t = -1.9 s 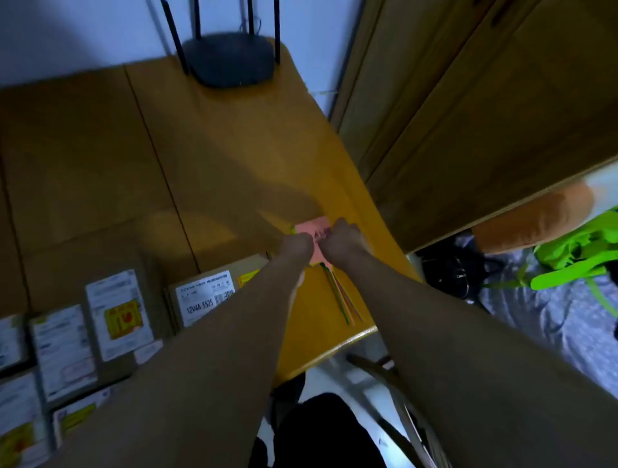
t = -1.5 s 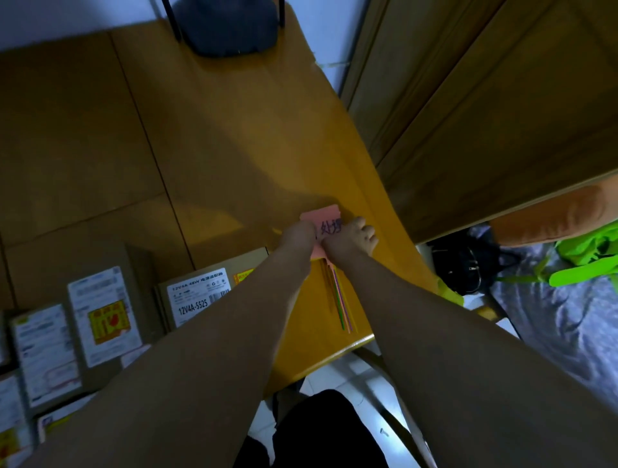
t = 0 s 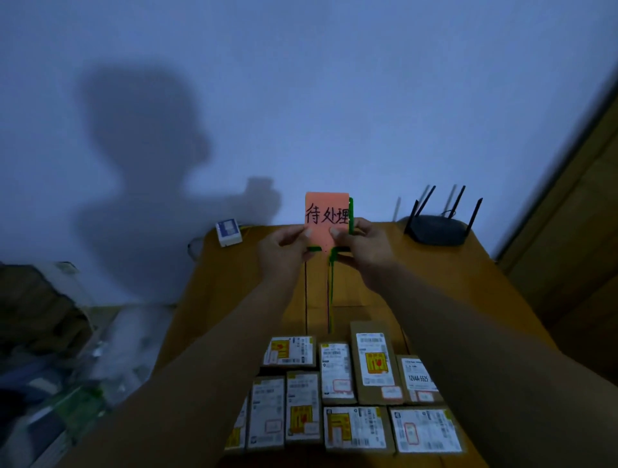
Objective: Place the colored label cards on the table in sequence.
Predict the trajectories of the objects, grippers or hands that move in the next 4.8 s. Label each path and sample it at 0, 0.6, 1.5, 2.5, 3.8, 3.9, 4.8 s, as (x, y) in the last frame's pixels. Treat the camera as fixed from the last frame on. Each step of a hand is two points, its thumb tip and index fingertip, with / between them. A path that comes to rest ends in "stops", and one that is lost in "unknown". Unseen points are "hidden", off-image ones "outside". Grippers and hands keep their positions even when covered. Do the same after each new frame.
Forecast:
pink label card: (326, 218) (269, 241) (218, 272) (215, 271) stops
yellow label card: hidden (257, 218) (239, 280) (259, 272) (302, 275) stops
green label card: (350, 220) (290, 239) (255, 282) (274, 274) (339, 269) (338, 268) (382, 259)
purple label card: hidden hidden hidden hidden (325, 266) (324, 266) (397, 255)
left hand: (307, 234)/(305, 229) (249, 256)/(248, 254) (199, 276)/(199, 277) (223, 278)/(221, 272) (304, 286)/(305, 279) (306, 288)/(306, 279) (373, 264)/(370, 264)
right hand: (332, 233)/(335, 230) (272, 249)/(273, 241) (239, 284)/(243, 282) (262, 275)/(264, 271) (339, 267)/(339, 266) (339, 267)/(338, 266) (392, 260)/(387, 260)

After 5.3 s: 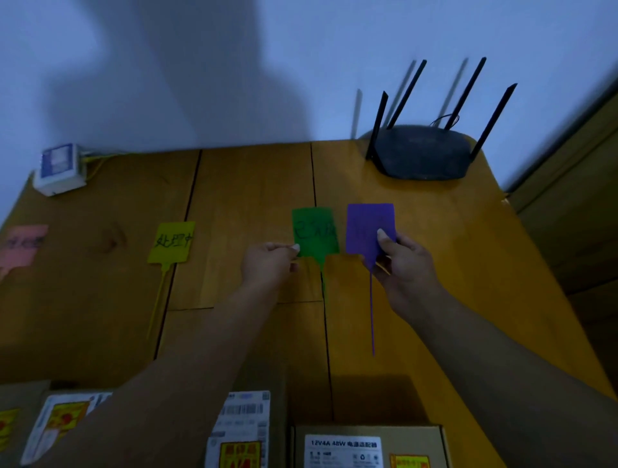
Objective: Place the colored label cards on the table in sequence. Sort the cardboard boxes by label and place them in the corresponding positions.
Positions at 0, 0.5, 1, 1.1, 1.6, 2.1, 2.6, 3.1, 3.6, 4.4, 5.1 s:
purple label card: (371, 229) (385, 241) (434, 235) (444, 233) (426, 238) stops
flat power adapter box: (369, 449) (369, 449) (369, 449) (369, 449) (369, 449) (369, 449) (369, 449) (377, 455) (397, 375) (102, 433) (493, 367)
left hand: (296, 244)/(293, 247) (317, 254)/(309, 238) (416, 242)/(410, 240) (433, 245)/(428, 241) (421, 242)/(414, 244) (410, 278)/(407, 269) outside/(363, 454) outside/(398, 431) outside/(390, 359) unknown
right hand: (378, 233)/(376, 228) (395, 241)/(392, 237) (447, 239)/(440, 239) (456, 238)/(454, 238) (445, 249)/(449, 244) (419, 277)/(418, 270) (374, 450)/(373, 441) outside/(443, 428) (483, 426)/(489, 384) unknown

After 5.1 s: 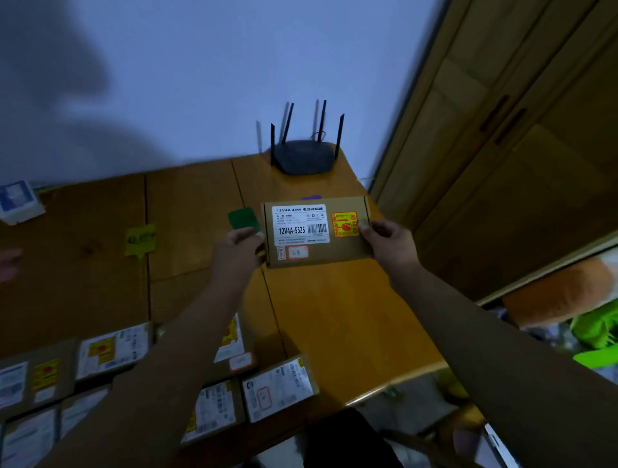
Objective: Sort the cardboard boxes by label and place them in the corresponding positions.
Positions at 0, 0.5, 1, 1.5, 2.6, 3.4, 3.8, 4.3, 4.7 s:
flat power adapter box: (317, 231) (369, 231) (359, 227) stops
small box with white label: (278, 388) (278, 388) (278, 388) (278, 388) (292, 353) (210, 275) (209, 285) (307, 274) (363, 272)
left hand: (260, 237)/(257, 229) (346, 238)/(340, 234) (336, 233)/(326, 230) (276, 269)/(278, 264) (308, 369)/(270, 338) (176, 288)/(161, 263) (173, 298)/(168, 279) (285, 284)/(284, 260) (361, 276)/(358, 265)
right hand: (359, 221)/(366, 222) (395, 217)/(400, 222) (384, 217)/(392, 215) (276, 271)/(276, 272) (306, 312)/(313, 305) (226, 250)/(207, 253) (219, 274)/(225, 259) (312, 271)/(314, 260) (374, 265)/(370, 266)

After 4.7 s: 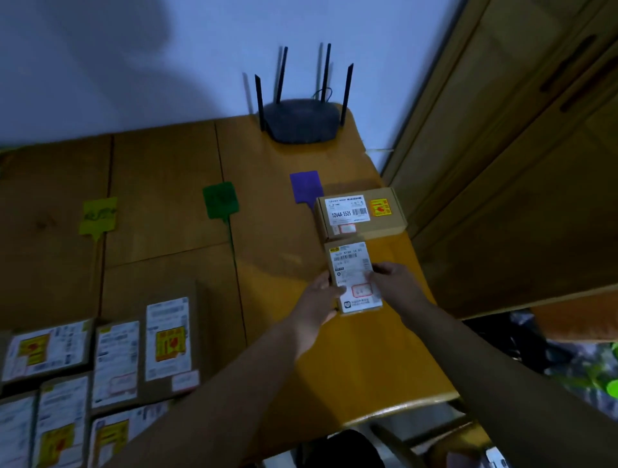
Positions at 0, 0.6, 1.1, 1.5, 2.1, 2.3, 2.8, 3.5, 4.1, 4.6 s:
small box with white label: (353, 277) (354, 268) (358, 265) stops
tall box with fragile sticker: (171, 338) (171, 338) (171, 338) (183, 334) (197, 297) (180, 258) (82, 162) (185, 206) (256, 269) (271, 246)
small box with white label: (116, 363) (116, 363) (116, 363) (115, 363) (120, 315) (92, 289) outside (54, 245) (189, 292) (201, 293)
left hand: (345, 287)/(345, 270) (327, 272)/(318, 260) (84, 336)/(92, 321) (83, 366)/(92, 365) (101, 330)/(93, 313) (73, 306)/(62, 286) outside (20, 273)/(12, 238) (171, 310)/(164, 287) (189, 306)/(174, 290)
right hand: (367, 271)/(363, 271) (363, 252)/(370, 245) (179, 306)/(197, 280) (170, 338)/(209, 295) (193, 306)/(199, 309) (181, 283)/(192, 274) (62, 200)/(95, 181) (151, 239)/(180, 218) (248, 287)/(262, 269) (273, 247)/(276, 238)

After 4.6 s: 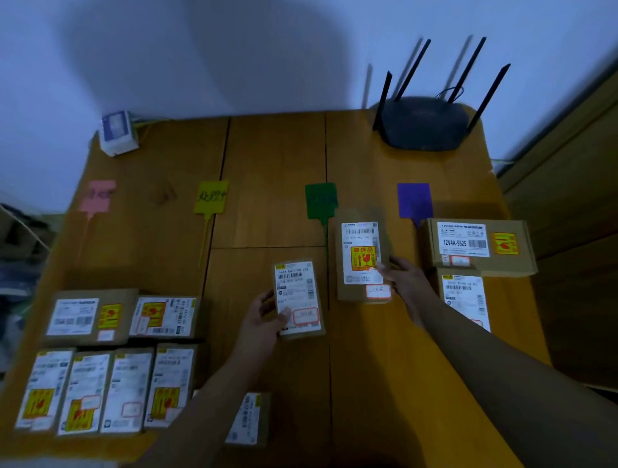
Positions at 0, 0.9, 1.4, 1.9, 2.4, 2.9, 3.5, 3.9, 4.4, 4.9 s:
tall box with fragile sticker: (362, 257) (385, 248) stops
small box with white label: (297, 298) (136, 246) (84, 240) (93, 232) stops
small box with fragile sticker: (163, 317) (163, 317) (163, 317) (163, 317) (163, 317) (168, 316) (133, 270) (107, 260) (104, 258) (115, 234)
left hand: (288, 311)/(273, 289) (101, 263)/(109, 241) (39, 257)/(52, 234) (65, 244)/(76, 235) (63, 241)/(65, 226) (140, 334)/(156, 284) (128, 306)/(99, 273) (62, 281)/(60, 252) (64, 286)/(69, 266) (83, 247)/(89, 229)
right hand: (375, 267)/(377, 256) (143, 250)/(154, 226) (78, 249)/(95, 226) (94, 233)/(104, 225) (103, 233)/(127, 228) (173, 287)/(194, 275) (127, 286)/(167, 256) (99, 267)/(119, 235) (97, 263)/(122, 240) (114, 233)/(132, 231)

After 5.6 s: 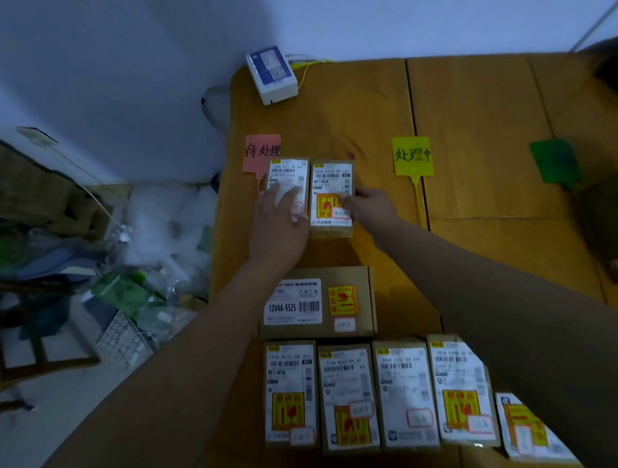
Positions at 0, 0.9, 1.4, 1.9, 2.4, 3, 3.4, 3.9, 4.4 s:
flat power adapter box: (317, 302) (349, 285) outside outside (578, 215) (497, 203) (495, 199) (498, 206) (498, 206)
left hand: (302, 216)/(294, 188) (281, 284)/(277, 276) (480, 228)/(480, 213) (549, 186)/(509, 165) (471, 207)/(449, 189) (454, 208)/(425, 198) (452, 210)/(427, 199) (518, 283)/(510, 266) (525, 418)/(521, 389)
right hand: (340, 195)/(344, 194) (400, 268)/(416, 238) outside outside outside (544, 196)/(540, 199) (542, 197)/(546, 187) (521, 284)/(509, 275) (573, 399)/(565, 375)

